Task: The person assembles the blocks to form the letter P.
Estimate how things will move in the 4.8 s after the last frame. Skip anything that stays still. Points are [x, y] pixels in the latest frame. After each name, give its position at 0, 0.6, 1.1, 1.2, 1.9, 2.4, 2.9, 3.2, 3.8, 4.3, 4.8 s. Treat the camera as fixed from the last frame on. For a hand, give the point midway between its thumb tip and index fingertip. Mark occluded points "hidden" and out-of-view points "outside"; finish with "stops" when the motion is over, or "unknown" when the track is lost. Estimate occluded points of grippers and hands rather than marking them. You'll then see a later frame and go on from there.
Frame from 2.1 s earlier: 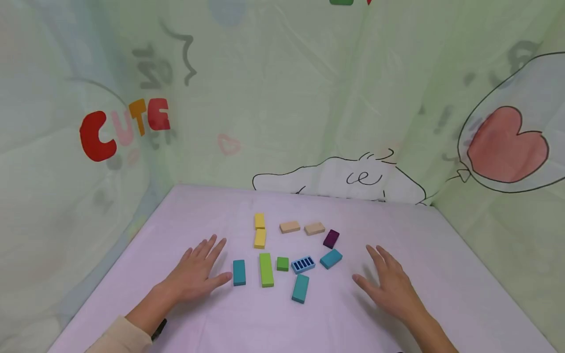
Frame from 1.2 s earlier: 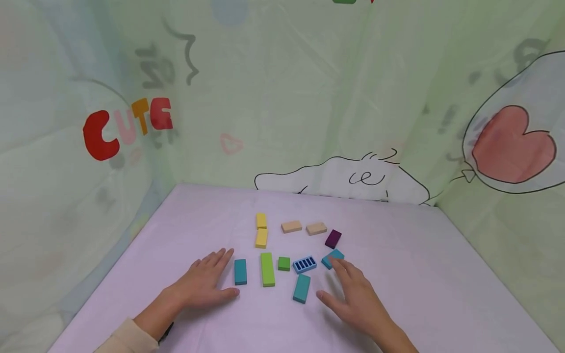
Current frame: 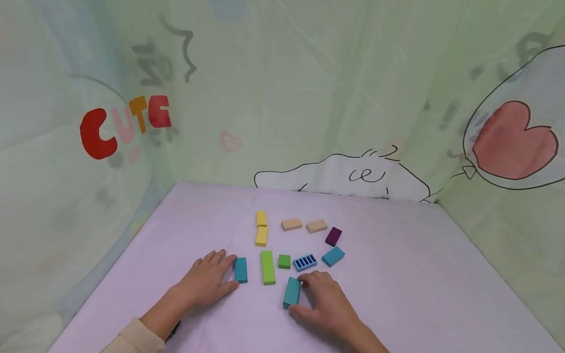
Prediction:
teal rectangular block: [292, 292] [277, 313] [272, 322] stops
blue rectangular block: [241, 270] [241, 270] [241, 270] [241, 270] [245, 275] [255, 284] [260, 291] [260, 293] [265, 289] stops
right hand: [305, 294] [288, 315] [283, 323] stops

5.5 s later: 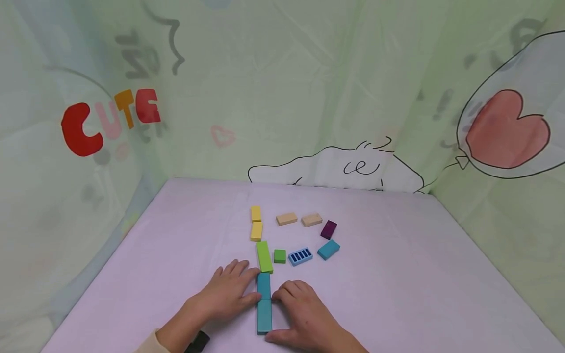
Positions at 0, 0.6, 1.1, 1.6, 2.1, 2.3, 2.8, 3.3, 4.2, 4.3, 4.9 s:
left hand: [275, 284] [275, 284] [275, 284] [272, 271] [271, 251] [274, 253] [276, 253] [275, 253] [273, 252] [275, 253] [279, 254]

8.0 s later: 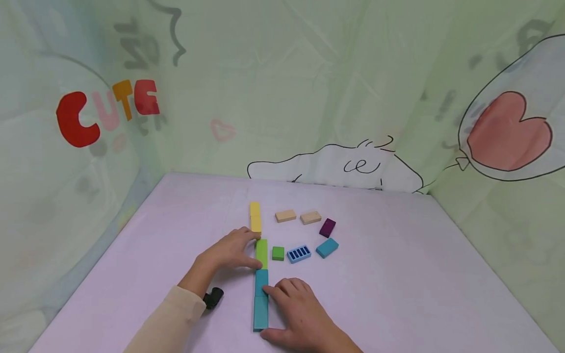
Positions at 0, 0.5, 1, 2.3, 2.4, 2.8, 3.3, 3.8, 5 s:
right hand: [272, 309] [272, 309] [273, 309] [272, 301] [272, 301] [270, 303] [273, 290] [274, 282] [273, 284]

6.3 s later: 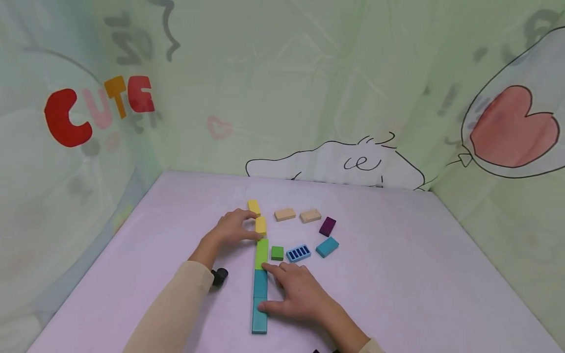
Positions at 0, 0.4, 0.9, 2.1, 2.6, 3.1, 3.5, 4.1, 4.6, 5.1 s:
left hand: [273, 226] [274, 227] [275, 228] [272, 224] [265, 216] [262, 212] [266, 212] [261, 209] stops
right hand: [272, 285] [272, 285] [271, 285] [272, 284] [275, 276] [270, 268] [268, 266] [270, 251] stops

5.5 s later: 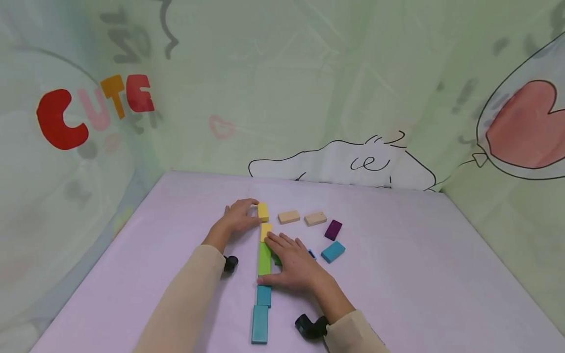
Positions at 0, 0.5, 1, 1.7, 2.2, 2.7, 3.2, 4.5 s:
left hand: [272, 211] [276, 212] [276, 214] [278, 213] [278, 210] [279, 219] stops

